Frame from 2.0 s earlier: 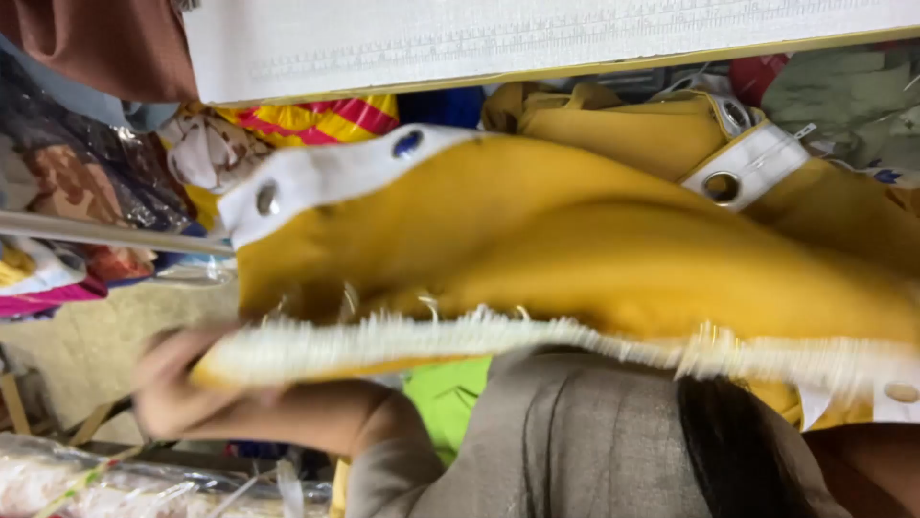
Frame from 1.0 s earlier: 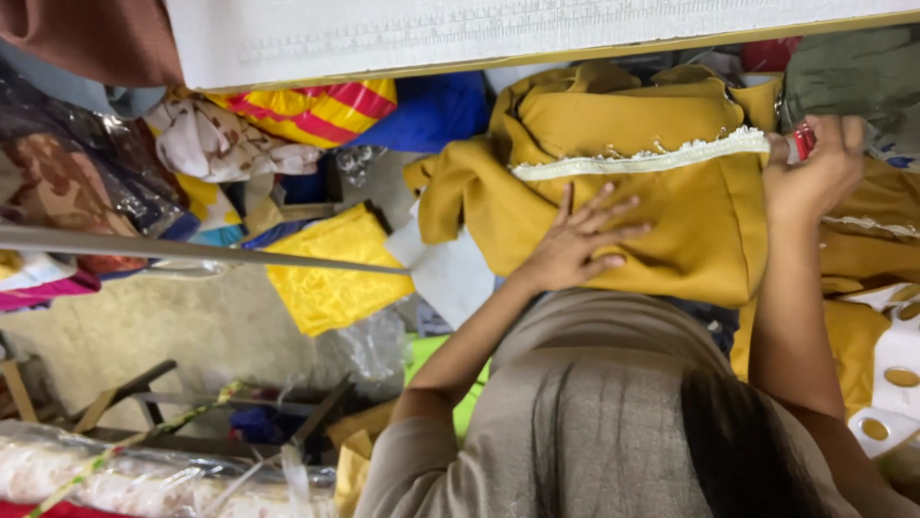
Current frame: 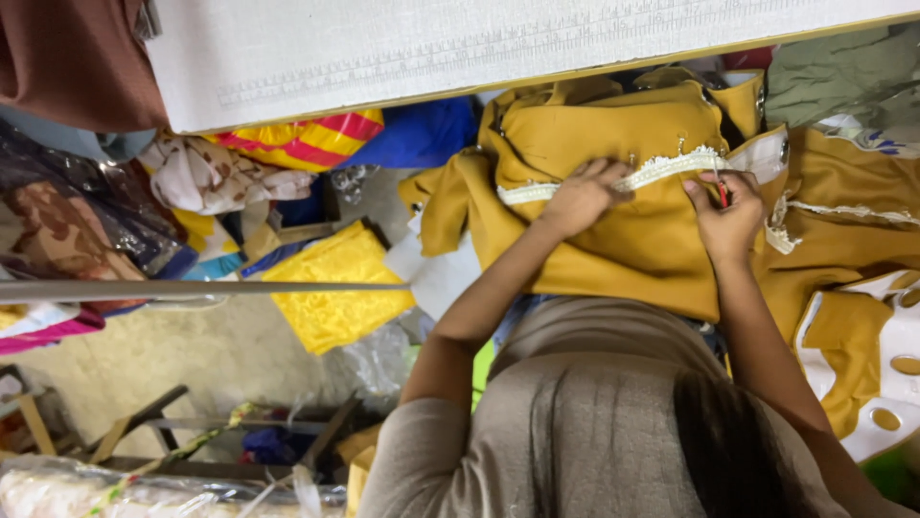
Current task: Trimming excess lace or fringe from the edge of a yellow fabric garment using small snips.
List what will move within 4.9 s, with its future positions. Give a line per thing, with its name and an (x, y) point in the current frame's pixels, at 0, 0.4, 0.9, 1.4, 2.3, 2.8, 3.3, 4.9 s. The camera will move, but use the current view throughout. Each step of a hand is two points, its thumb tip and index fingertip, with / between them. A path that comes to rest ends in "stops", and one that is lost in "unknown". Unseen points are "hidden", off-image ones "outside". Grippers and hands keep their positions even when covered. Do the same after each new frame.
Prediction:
mustard yellow curtain with white lace trim: (630, 233) (630, 236) (630, 233) (625, 232) (620, 229) (621, 227) (620, 230) (633, 260)
red thread snips: (722, 189) (720, 187) (721, 187) (700, 187) (658, 154) (694, 159) (655, 173) (891, 293)
left hand: (621, 203)/(633, 195) (632, 198)/(636, 194) (631, 187)/(645, 172) (620, 157)/(621, 156) (629, 173)/(621, 153) (623, 172)/(629, 157) (623, 172)/(632, 156) (525, 213)/(525, 186)
right hand: (689, 182)/(703, 176) (685, 183)/(702, 176) (688, 182)/(703, 175) (667, 175)/(678, 169) (628, 171)/(629, 160) (657, 148)/(680, 173) (633, 170)/(657, 177) (827, 256)/(844, 262)

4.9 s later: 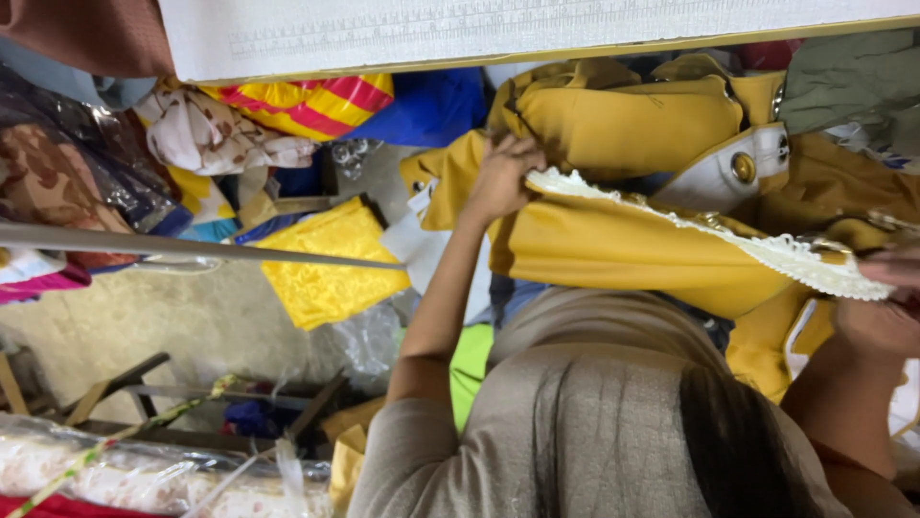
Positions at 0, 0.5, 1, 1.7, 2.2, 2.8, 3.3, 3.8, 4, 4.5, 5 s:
mustard yellow curtain with white lace trim: (647, 252) (649, 232) (646, 248) (629, 221) (633, 222) (642, 227) stops
red thread snips: (906, 299) hidden hidden (732, 177) (730, 182) (746, 184) (727, 178) (756, 184) (756, 187) (713, 183) (744, 165)
left hand: (538, 198)/(541, 170) (424, 199)/(399, 191) (399, 168)/(391, 152) (614, 214)/(629, 194) (621, 215)/(598, 224) (666, 184)/(678, 180) (662, 171)/(666, 164) (695, 186)/(688, 183) (686, 188)/(685, 179) (677, 185)/(685, 173) (702, 175)/(703, 157)

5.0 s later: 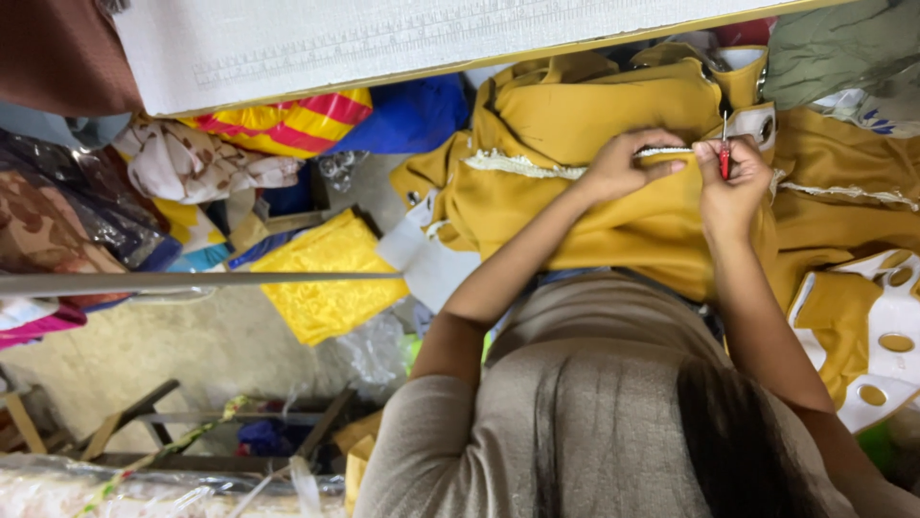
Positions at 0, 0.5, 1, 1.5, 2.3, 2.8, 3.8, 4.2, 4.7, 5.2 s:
red thread snips: (724, 152) (731, 154) (741, 169) (743, 167) (749, 146) (734, 151) (765, 160) (763, 160) (763, 167) (694, 169)
left hand: (683, 165)/(684, 146) (703, 152)/(700, 150) (692, 139)/(696, 142) (691, 141)/(697, 145) (676, 130)/(688, 122) (614, 178)/(627, 149) (579, 157)/(587, 170) (577, 172)/(579, 162) (638, 184)/(615, 173) (631, 172)/(608, 178)
right hand: (700, 143)/(701, 149) (706, 136)/(711, 135) (719, 153)/(746, 182) (713, 150)/(739, 176) (708, 145)/(734, 132) (685, 156)/(706, 153) (709, 164)/(732, 158) (707, 162)/(732, 156) (703, 172)/(733, 162) (643, 168)/(661, 139)

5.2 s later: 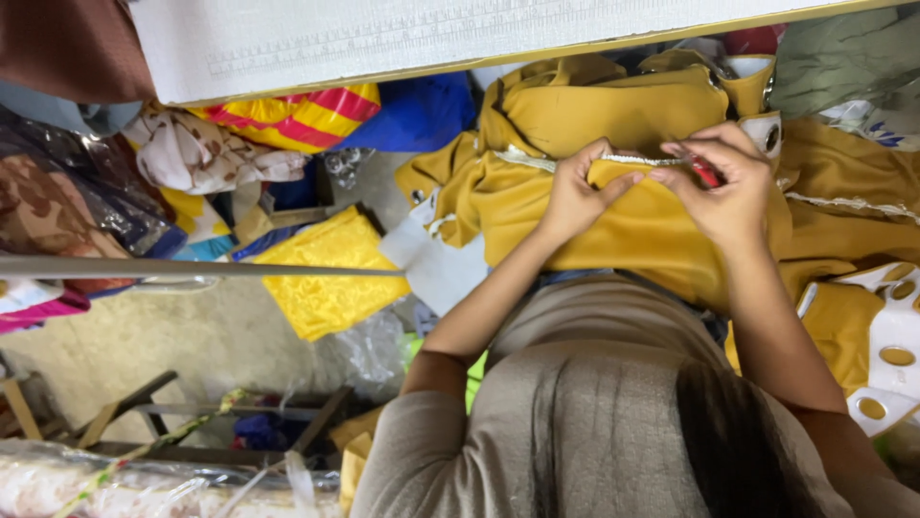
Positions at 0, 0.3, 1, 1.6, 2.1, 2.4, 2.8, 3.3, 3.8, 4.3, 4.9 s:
red thread snips: (701, 170) (686, 163) (722, 151) (735, 155) (778, 153) (752, 156) (746, 156) (741, 156) (741, 145) (716, 164) (802, 166)
left hand: (638, 171)/(615, 177) (635, 180)/(610, 174) (641, 165)/(669, 154) (708, 155)/(707, 157) (694, 131)/(696, 134) (696, 132)/(701, 133) (693, 132)/(698, 135) (692, 131)/(698, 131) (684, 124)/(689, 129) (536, 91)/(499, 61) (543, 181)/(529, 151)
right hand: (651, 168)/(669, 139) (647, 158)/(656, 155) (683, 141)/(689, 145) (688, 139)/(713, 135) (739, 139)/(744, 143) (712, 147)/(720, 149) (705, 149)/(717, 155) (699, 154)/(711, 152) (700, 145)/(712, 139) (675, 176)/(693, 159) (742, 153)/(763, 142)

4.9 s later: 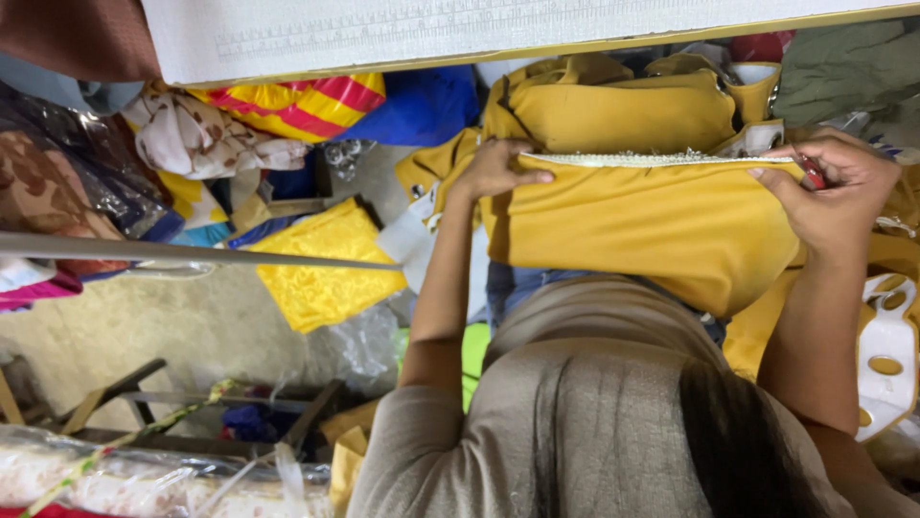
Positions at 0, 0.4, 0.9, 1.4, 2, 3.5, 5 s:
mustard yellow curtain with white lace trim: (632, 216) (633, 226) (612, 222) (637, 258) (657, 243) (664, 231) (664, 228)
red thread snips: (811, 173) (828, 181) (861, 173) (870, 189) (882, 209) (809, 180) (801, 164)
left hand: (550, 180)/(536, 149) (491, 199)/(491, 174) (401, 178)/(363, 179) (457, 212)/(453, 180) (613, 208)/(647, 193) (689, 164)/(682, 172) (689, 154)/(680, 165)
right hand: (751, 157)/(773, 148) (760, 161)/(784, 152) (792, 169)/(821, 156) (849, 243)/(844, 224) (810, 214)/(812, 202) (769, 163)/(775, 156) (738, 168)/(755, 148)

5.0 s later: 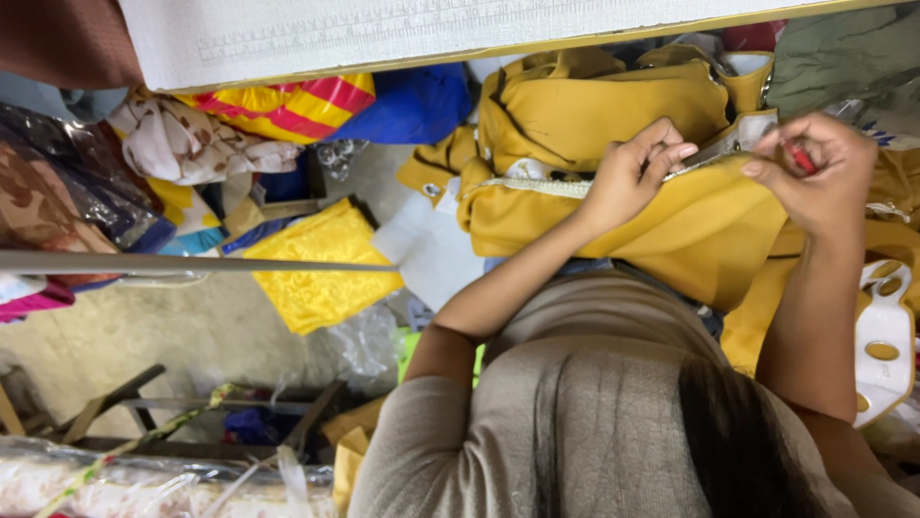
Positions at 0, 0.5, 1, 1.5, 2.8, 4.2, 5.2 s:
red thread snips: (798, 155) (776, 157) (786, 174) (786, 182) (790, 181) (810, 178) (777, 181)
left hand: (686, 149)/(677, 160) (664, 113)/(656, 78) (716, 167)/(721, 164) (721, 164)/(712, 171) (732, 143)/(728, 147) (706, 168)/(706, 174) (728, 147)/(724, 147)
right hand: (734, 161)/(752, 140) (721, 167)/(741, 157) (719, 181)/(745, 163) (718, 182)/(740, 168) (746, 160)/(770, 182) (737, 175)/(793, 185) (739, 168)/(766, 176)

